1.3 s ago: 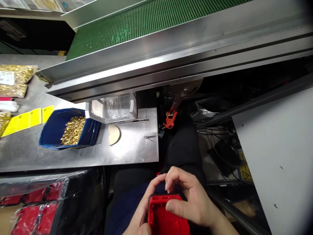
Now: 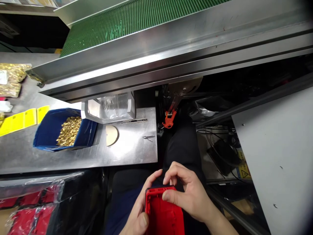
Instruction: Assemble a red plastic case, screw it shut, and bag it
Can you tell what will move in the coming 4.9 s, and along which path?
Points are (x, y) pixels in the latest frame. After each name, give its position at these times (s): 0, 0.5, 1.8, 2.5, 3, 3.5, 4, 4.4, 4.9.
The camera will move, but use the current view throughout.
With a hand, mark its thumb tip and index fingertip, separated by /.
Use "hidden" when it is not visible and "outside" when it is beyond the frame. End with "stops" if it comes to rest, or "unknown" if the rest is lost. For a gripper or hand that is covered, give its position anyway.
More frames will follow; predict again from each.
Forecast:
red and black plastic case: (164, 214) (164, 212) (162, 210) (160, 210) (161, 218) (155, 219) (138, 234) outside (150, 231)
metal nail clipper: (148, 137) (148, 137) (148, 137) (148, 137) (148, 137) (148, 137) (151, 139) (161, 183) (156, 205)
left hand: (144, 214)/(160, 174) (142, 218)/(159, 172) (143, 214)/(160, 172) (140, 203)/(160, 174) (144, 215)/(164, 181) (137, 194)/(166, 187) outside/(157, 198) outside/(154, 198) outside/(161, 193)
right hand: (161, 198)/(164, 188) (160, 201)/(162, 185) (159, 202)/(157, 184) (171, 171)/(170, 167) (169, 175)/(166, 172) (170, 162)/(167, 164) (148, 142)/(148, 140) (156, 189)/(154, 178) (159, 213)/(154, 211)

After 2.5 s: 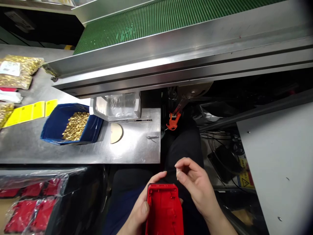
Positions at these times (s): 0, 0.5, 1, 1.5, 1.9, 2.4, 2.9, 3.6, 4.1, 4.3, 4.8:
red and black plastic case: (164, 211) (166, 219) (159, 221) (143, 234) outside (154, 232) (156, 228) (158, 227) (156, 231) (149, 233) outside
metal nail clipper: (153, 138) (153, 138) (153, 138) (153, 140) (160, 186) (156, 207) (157, 206) (156, 203) (168, 166) (159, 158) (155, 202)
left hand: (146, 202)/(164, 175) (149, 215)/(168, 182) (142, 194)/(170, 189) outside/(161, 199) outside/(157, 198) outside/(164, 194) outside/(166, 192) outside/(165, 192) outside/(163, 193) (133, 220)/(161, 196) outside/(161, 198)
right hand: (177, 173)/(175, 169) (174, 177)/(171, 173) (175, 163)/(172, 165) (152, 143)/(152, 140) (161, 189)/(159, 178) (163, 215)/(158, 212) (163, 212)/(158, 208) (163, 208)/(156, 207) (167, 170)/(166, 165) (160, 161)/(158, 158) (161, 205)/(156, 198)

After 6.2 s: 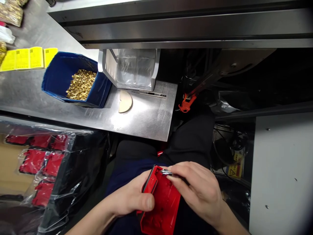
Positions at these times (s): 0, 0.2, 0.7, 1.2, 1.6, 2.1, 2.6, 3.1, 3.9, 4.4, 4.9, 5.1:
red and black plastic case: (161, 201) (160, 201) (151, 202) (150, 203) (145, 188) (129, 166) (114, 158) (134, 172) (146, 169) (145, 165) (139, 150) (139, 154)
metal nail clipper: (168, 172) (181, 158) (165, 132) (171, 137) (152, 113) (150, 116) stops
left hand: (153, 205)/(175, 179) (149, 202)/(172, 172) (132, 200)/(163, 168) (131, 219)/(159, 163) (124, 186)/(153, 156) (121, 169)/(136, 144) (108, 145)/(119, 141) (124, 151)/(134, 156) (155, 191)/(141, 146) (153, 191)/(139, 140) (134, 165)/(125, 131) (142, 161)/(132, 134)
right hand: (172, 177)/(168, 173) (181, 163)/(181, 158) (165, 138)/(169, 135) (168, 137)/(170, 139) (148, 117)/(152, 114) (153, 126)/(152, 127) (124, 176)/(121, 177) (135, 179)/(135, 183) (150, 162)/(144, 162) (147, 166)/(143, 167) (146, 169)/(141, 173) (149, 166)/(144, 173)

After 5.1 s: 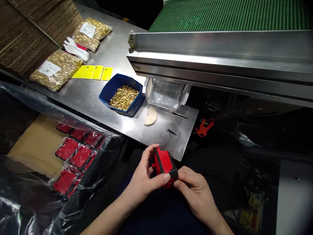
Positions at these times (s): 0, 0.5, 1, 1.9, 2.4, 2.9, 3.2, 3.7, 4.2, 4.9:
red and black plastic case: (165, 166) (164, 169) (165, 168) (168, 174) (167, 169) (164, 169) (165, 168) (163, 169) (160, 170) (163, 171)
left hand: (170, 175)/(159, 147) (152, 151)/(160, 151) (170, 175)/(155, 146) (167, 187)/(160, 150) (173, 195)/(155, 147) (174, 191)/(152, 149) (173, 190)/(153, 147) (164, 174)/(150, 144) (168, 181)/(149, 143) (167, 184)/(153, 146)
right hand: (173, 180)/(167, 186) (172, 179)/(166, 183) (175, 182)/(169, 183) (178, 180)/(168, 184) (177, 185)/(168, 180) (181, 170)/(167, 178) (190, 171)/(175, 175) (177, 177)/(166, 180) (176, 183)/(169, 170) (172, 182)/(165, 176)

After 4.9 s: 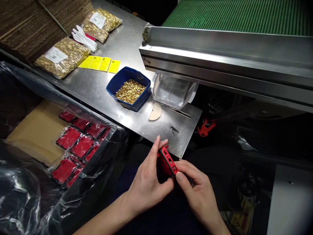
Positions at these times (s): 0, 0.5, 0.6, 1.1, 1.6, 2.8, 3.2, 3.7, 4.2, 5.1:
red and black plastic case: (167, 163) (172, 164) (175, 165) (183, 165) (175, 162) (173, 158) (187, 165) (173, 157) (169, 143) (137, 160)
left hand: (170, 176)/(159, 138) (174, 180)/(152, 136) (171, 177)/(152, 135) (174, 179)/(168, 148) (164, 154)/(167, 144) (152, 141)/(166, 139) (168, 162)/(182, 148) (162, 147)/(166, 135) (153, 157)/(153, 129) (123, 151)/(143, 140)
right hand: (176, 174)/(169, 169) (185, 176)/(178, 163) (194, 176)/(184, 162) (204, 170)/(194, 160) (191, 181)/(181, 165) (190, 175)/(180, 160) (198, 160)/(184, 157) (186, 171)/(180, 155) (182, 150)/(171, 145) (148, 113)/(158, 107)

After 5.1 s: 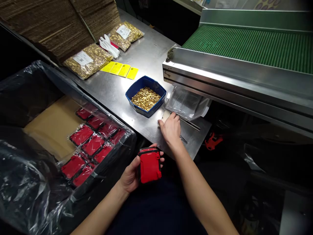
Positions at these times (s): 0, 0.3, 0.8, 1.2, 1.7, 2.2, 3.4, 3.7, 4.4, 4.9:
red and black plastic case: (150, 165) (147, 175) (157, 193) (156, 191) (154, 191) (155, 191) (153, 188) (152, 188) (153, 190) (156, 188)
beige half-round pad: (166, 116) (174, 137) (164, 200) (168, 186) (161, 191) (160, 197) (165, 190) (165, 193) (163, 186) (162, 197)
left hand: (139, 155)/(155, 146) (141, 154)/(159, 158) (158, 163)/(166, 170) (157, 165)/(164, 171) (156, 164)/(162, 170) (158, 165)/(163, 173) (154, 165)/(159, 173) (154, 165)/(160, 174) (155, 165)/(161, 172) (159, 164)/(164, 179)
right hand: (161, 120)/(170, 115) (172, 138)/(172, 138) (171, 205)/(168, 205) (172, 199)/(173, 203) (168, 199)/(168, 198) (163, 195)/(167, 196) (169, 194)/(171, 197) (170, 196)/(172, 198) (167, 196)/(170, 199) (166, 198)/(170, 200)

